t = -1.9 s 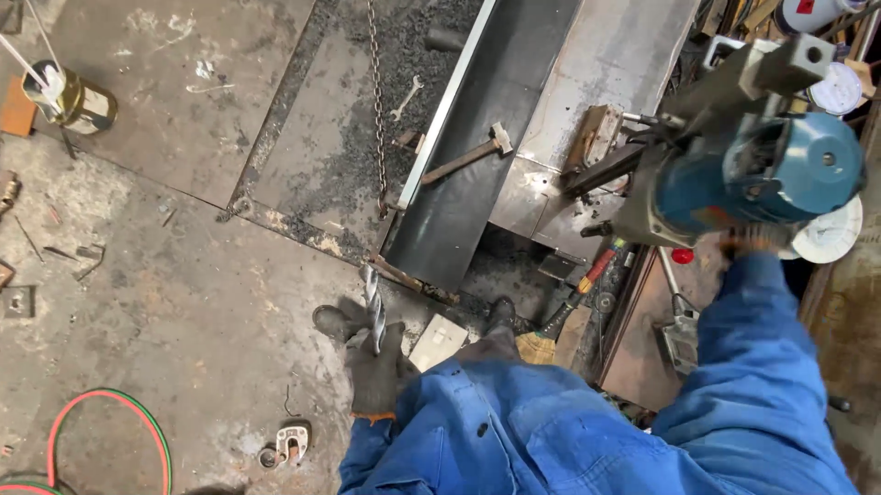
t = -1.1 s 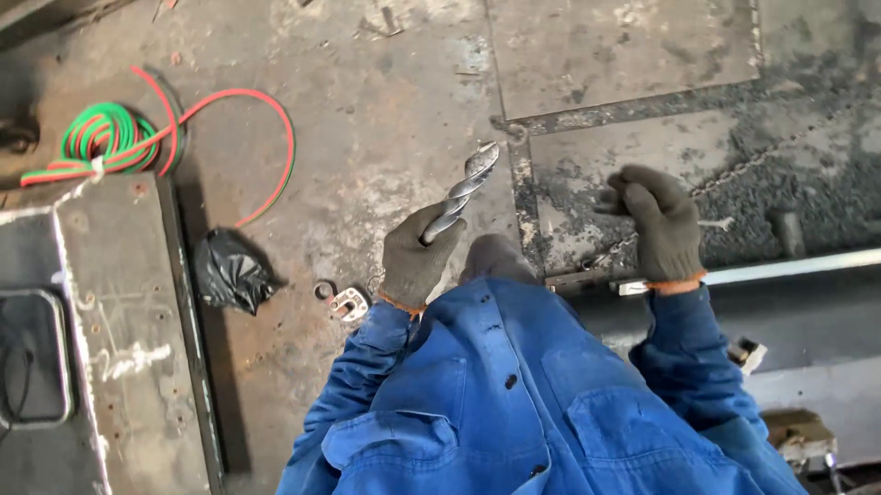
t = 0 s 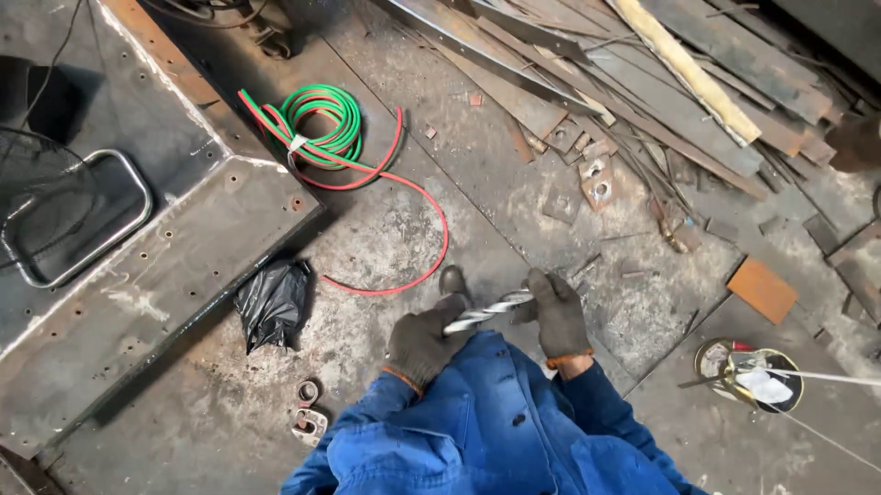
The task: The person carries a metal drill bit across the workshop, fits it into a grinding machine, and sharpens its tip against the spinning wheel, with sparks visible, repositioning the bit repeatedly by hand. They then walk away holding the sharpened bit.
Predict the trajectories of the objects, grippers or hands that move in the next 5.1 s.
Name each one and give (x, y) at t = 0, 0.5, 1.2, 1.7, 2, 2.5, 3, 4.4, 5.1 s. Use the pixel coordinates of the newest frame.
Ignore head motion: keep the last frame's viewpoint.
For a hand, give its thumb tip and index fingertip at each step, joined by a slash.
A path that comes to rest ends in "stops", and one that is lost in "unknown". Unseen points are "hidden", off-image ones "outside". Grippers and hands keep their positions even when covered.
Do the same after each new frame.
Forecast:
large silver twist drill bit: (486, 312) (485, 6) outside outside outside outside outside outside outside
left hand: (470, 322)/(462, 303) (475, 34)/(475, 41) outside outside outside outside outside outside outside
right hand: (535, 266)/(523, 275) outside outside outside outside outside outside outside outside

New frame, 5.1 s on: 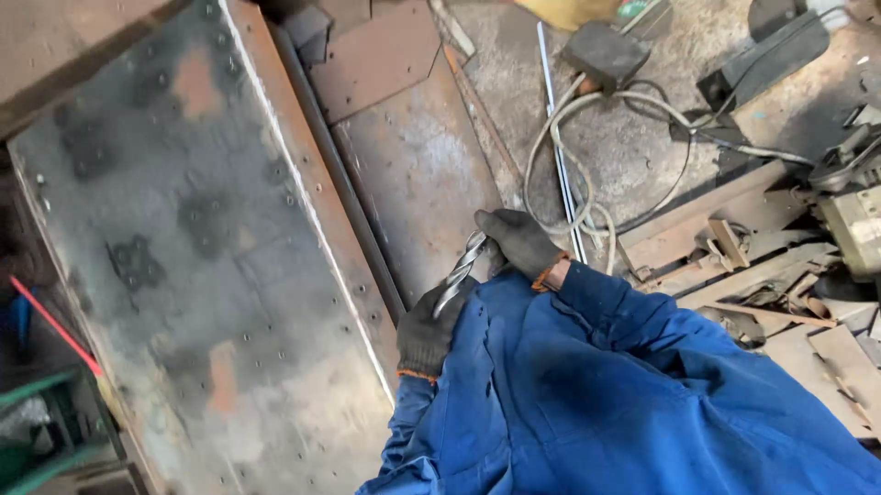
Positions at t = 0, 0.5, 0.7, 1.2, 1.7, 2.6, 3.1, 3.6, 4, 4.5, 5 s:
large silver twist drill bit: (458, 275) outside outside outside outside outside outside outside outside outside outside
left hand: (461, 298)/(446, 288) (401, 17)/(398, 14) outside outside outside outside outside outside outside outside outside
right hand: (479, 216)/(483, 243) outside outside outside outside outside outside outside outside outside outside

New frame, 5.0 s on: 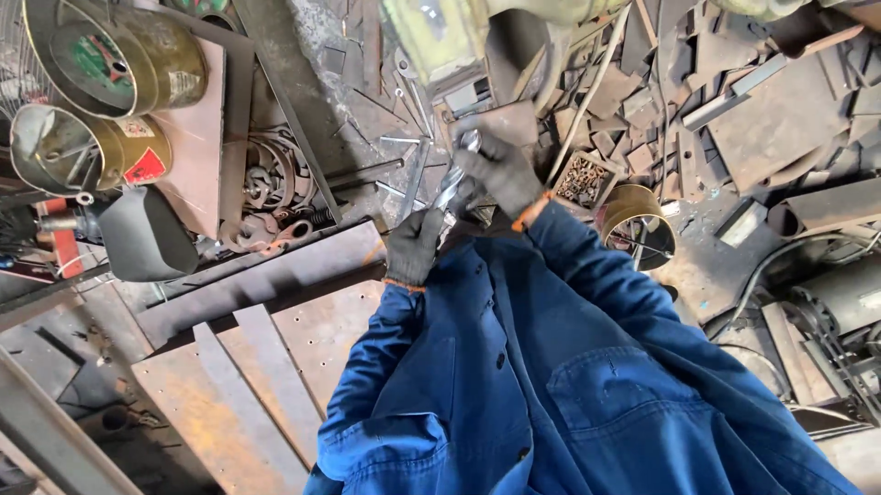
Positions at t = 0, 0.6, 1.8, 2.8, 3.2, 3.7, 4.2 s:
large silver twist drill bit: (453, 177) (444, 158) (448, 153) stops
left hand: (436, 217)/(439, 220) (435, 193)/(432, 189) (439, 190)/(435, 188) stops
right hand: (456, 158)/(452, 145) (457, 138)/(455, 135) (453, 130)/(456, 133) (459, 124)/(457, 125) (457, 125)/(455, 125) (456, 123)/(462, 131) (454, 126)/(465, 138)

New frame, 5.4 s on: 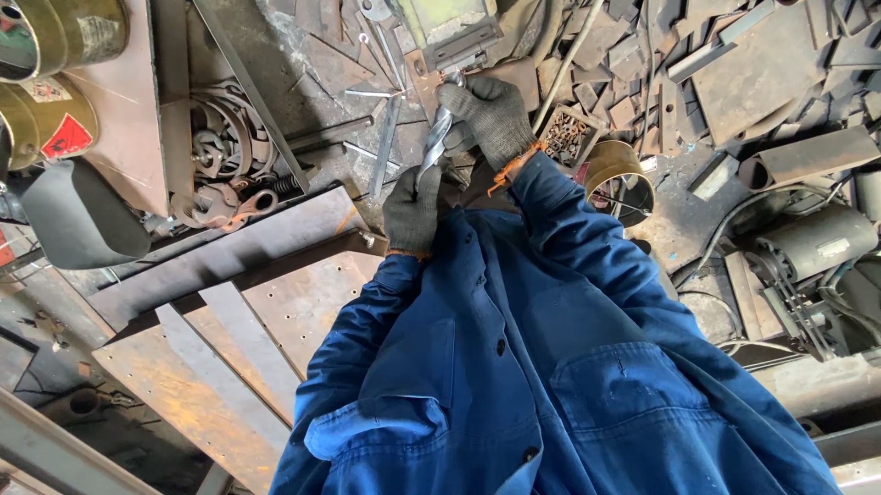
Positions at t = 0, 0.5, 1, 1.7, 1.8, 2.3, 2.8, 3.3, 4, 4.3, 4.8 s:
large silver twist drill bit: (439, 129) (439, 128) (440, 130) (439, 134) (443, 140) (457, 150) (445, 129) (444, 128) (441, 126) stops
left hand: (434, 174)/(429, 169) (435, 176)/(431, 172) (434, 175)/(431, 170) (434, 180)/(436, 176) (440, 185)/(439, 180) (447, 194)/(448, 194) (430, 166)/(436, 172) (428, 163)/(437, 172) (425, 159)/(434, 175) stops
right hand: (445, 95)/(442, 97) (443, 95)/(445, 99) (443, 97)/(441, 105) (444, 113)/(440, 110) (444, 123)/(441, 115) (459, 143)/(461, 140) (442, 112)/(453, 122) stops

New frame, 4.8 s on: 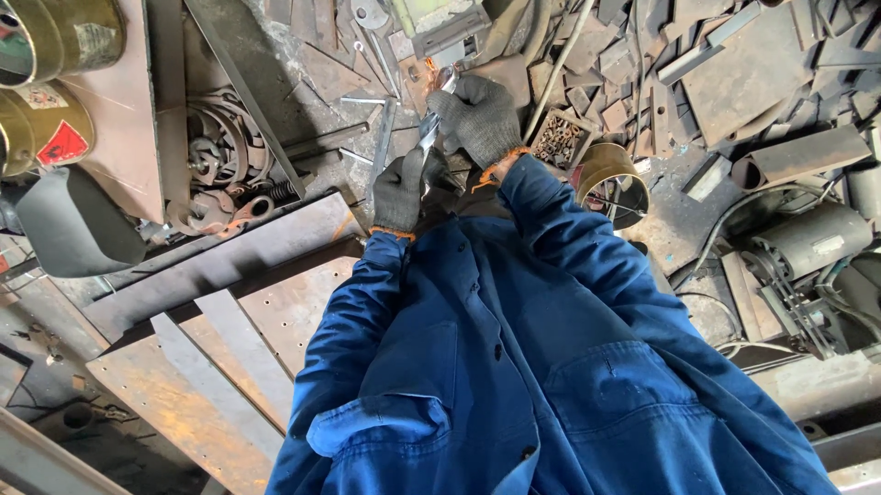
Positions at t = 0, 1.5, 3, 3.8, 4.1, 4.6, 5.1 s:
large silver twist drill bit: (434, 118) (432, 131) (443, 141) (437, 125) (438, 123) (436, 132) (432, 140)
left hand: (416, 156)/(424, 171) (423, 169)/(423, 171) (434, 177)/(424, 161) (429, 163)/(423, 163) (431, 163)/(423, 163) (429, 162)/(424, 166) (437, 165)/(419, 159)
right hand: (435, 102)/(443, 112) (426, 104)/(432, 111) (435, 147)/(434, 116) (433, 116)/(436, 104) stops

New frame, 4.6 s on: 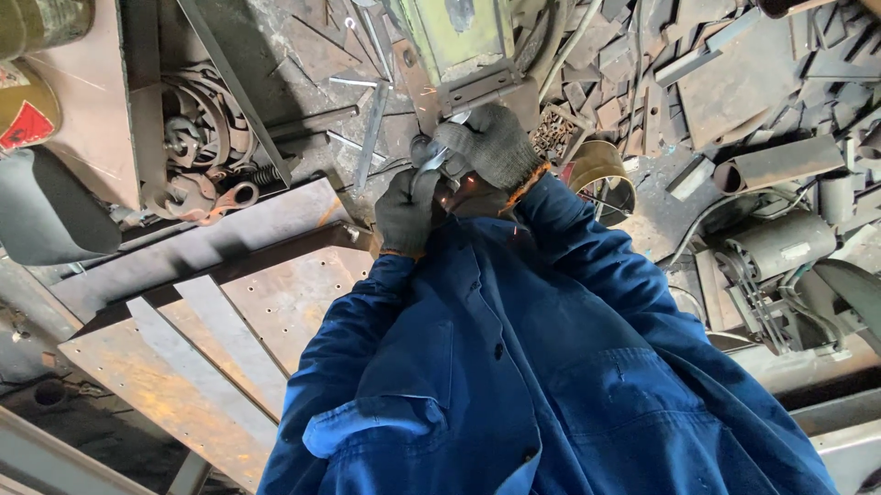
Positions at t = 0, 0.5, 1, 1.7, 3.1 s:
left hand: (432, 177)/(426, 178) (440, 180)/(422, 170) (444, 188)/(422, 175) (442, 184)/(425, 171) (444, 177)/(422, 155)

